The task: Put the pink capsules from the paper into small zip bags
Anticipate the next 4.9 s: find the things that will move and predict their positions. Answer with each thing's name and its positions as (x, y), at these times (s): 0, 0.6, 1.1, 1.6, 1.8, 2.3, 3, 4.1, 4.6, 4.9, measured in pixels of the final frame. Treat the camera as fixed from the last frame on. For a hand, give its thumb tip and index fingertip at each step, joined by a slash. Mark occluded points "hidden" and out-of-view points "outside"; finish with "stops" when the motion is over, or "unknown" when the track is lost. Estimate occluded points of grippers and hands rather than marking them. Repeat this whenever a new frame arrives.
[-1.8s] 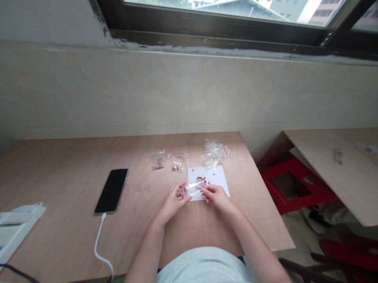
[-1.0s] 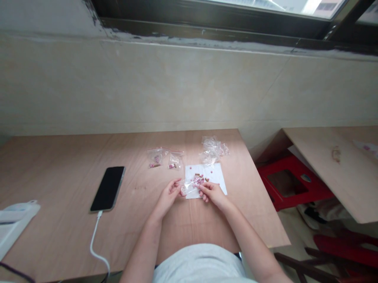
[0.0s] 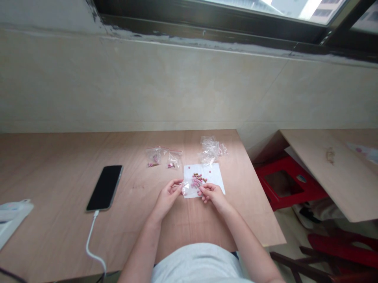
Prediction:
small clear zip bag: (191, 186) (192, 188) (189, 201) (187, 209) (190, 213) (189, 205) (191, 209) (186, 207) (210, 152) (211, 148)
left hand: (184, 186)/(184, 182) (186, 189)/(185, 184) (180, 191)/(180, 188) (185, 196)/(186, 200) (188, 198)/(189, 204) (181, 194)/(182, 198) (181, 196)/(181, 203) (179, 196)/(178, 202) (162, 194)/(166, 199) (153, 181)/(156, 183)
right hand: (200, 188)/(201, 190) (202, 188)/(202, 189) (200, 192)/(201, 181) (193, 194)/(193, 195) (191, 196)/(192, 199) (195, 192)/(199, 193) (196, 190)/(198, 192) (189, 197)/(192, 198) (216, 155)/(217, 154) (228, 178)/(227, 185)

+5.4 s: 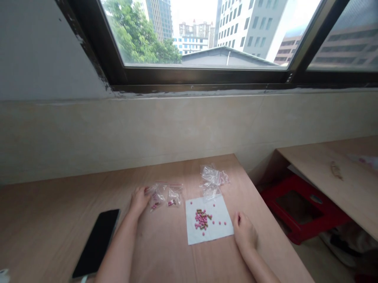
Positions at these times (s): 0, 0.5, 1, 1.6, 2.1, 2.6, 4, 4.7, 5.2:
small clear zip bag: (155, 198) (153, 214) outside outside (187, 279) (187, 280) (184, 272) (194, 271) (193, 239)
left hand: (150, 194)/(150, 191) (155, 210)/(151, 215) outside (192, 282)/outside (190, 271)/outside (188, 271)/outside (186, 269)/(193, 255) outside/(195, 249) (192, 243)/(189, 229)
right hand: (237, 215)/(235, 222) (237, 216)/(238, 227) (185, 272)/(189, 281) (188, 276)/(195, 278) (190, 271)/(196, 274) (189, 272)/(193, 277) (193, 269)/(195, 275) (198, 260)/(196, 266) (203, 243)/(203, 236)

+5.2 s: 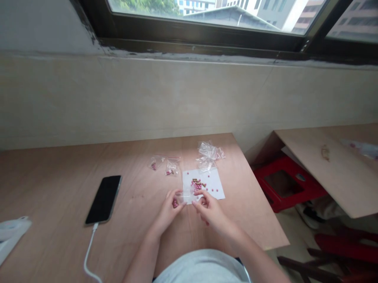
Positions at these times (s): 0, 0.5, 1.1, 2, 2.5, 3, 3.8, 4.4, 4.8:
small clear zip bag: (186, 197) (187, 192) (189, 191) (187, 192) (179, 210) (180, 220) stops
left hand: (185, 203)/(183, 193) (187, 200)/(184, 187) (186, 195)/(184, 184) (183, 198)/(176, 186) (167, 211)/(166, 205) (180, 209)/(177, 215) (181, 209)/(180, 215) (183, 208)/(182, 215) (178, 206)/(178, 213)
right hand: (194, 201)/(195, 197) (196, 190)/(196, 192) (198, 190)/(197, 192) (198, 193)/(194, 195) (191, 212)/(183, 202) (185, 214)/(185, 208) (187, 211)/(187, 208) (188, 210)/(193, 210) (188, 207)/(188, 208)

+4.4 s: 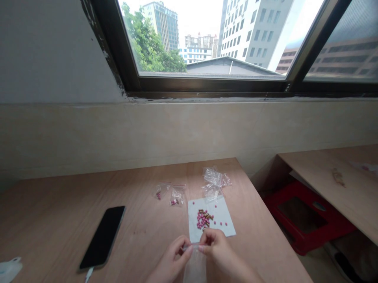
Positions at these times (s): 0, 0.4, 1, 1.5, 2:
small clear zip bag: (195, 264) (191, 264) (210, 191) (208, 191) (206, 183)
left hand: (193, 246)/(191, 256) (187, 244)/(187, 253) (177, 240)/(179, 237) (178, 247)/(179, 244) (175, 238)/(177, 238)
right hand: (198, 249)/(203, 249) (198, 245)/(198, 246) (216, 197)/(217, 195) (214, 201)/(210, 197) (218, 194)/(212, 188)

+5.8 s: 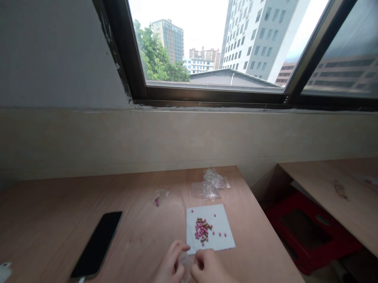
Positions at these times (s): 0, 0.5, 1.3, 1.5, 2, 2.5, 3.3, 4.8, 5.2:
small clear zip bag: (188, 267) (198, 253) (197, 234) (196, 234) (198, 234) (199, 233) (201, 229) (200, 233) (201, 245)
left hand: (186, 265)/(194, 251) (195, 275)/(198, 246) (196, 241)/(195, 228) (196, 242)/(195, 226) (191, 232)/(190, 234) (193, 230)/(191, 238) (197, 225)/(196, 232) (194, 233)/(193, 240) (181, 255)/(183, 254)
right hand: (195, 267)/(193, 269) (203, 256)/(201, 263) (207, 235)/(207, 238) (208, 233)/(208, 235) (209, 232)/(208, 234) (209, 233)/(208, 236) (210, 231)/(209, 235) (212, 233)/(212, 229) (211, 237)/(213, 238)

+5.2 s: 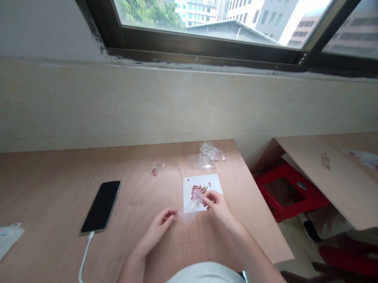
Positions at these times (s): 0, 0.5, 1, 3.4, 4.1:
small clear zip bag: (194, 206) (184, 227) (185, 228) (202, 154) (202, 154)
small clear zip bag: (156, 169) (156, 169) (156, 169) (156, 169) (157, 179)
left hand: (175, 215)/(177, 213) (181, 210)/(180, 215) (181, 215)/(182, 221) (162, 204)/(164, 204) (152, 183)/(156, 181)
right hand: (203, 200)/(204, 201) (194, 209)/(193, 210) (189, 212)/(189, 214) (227, 185)/(229, 185) (225, 187)/(227, 189)

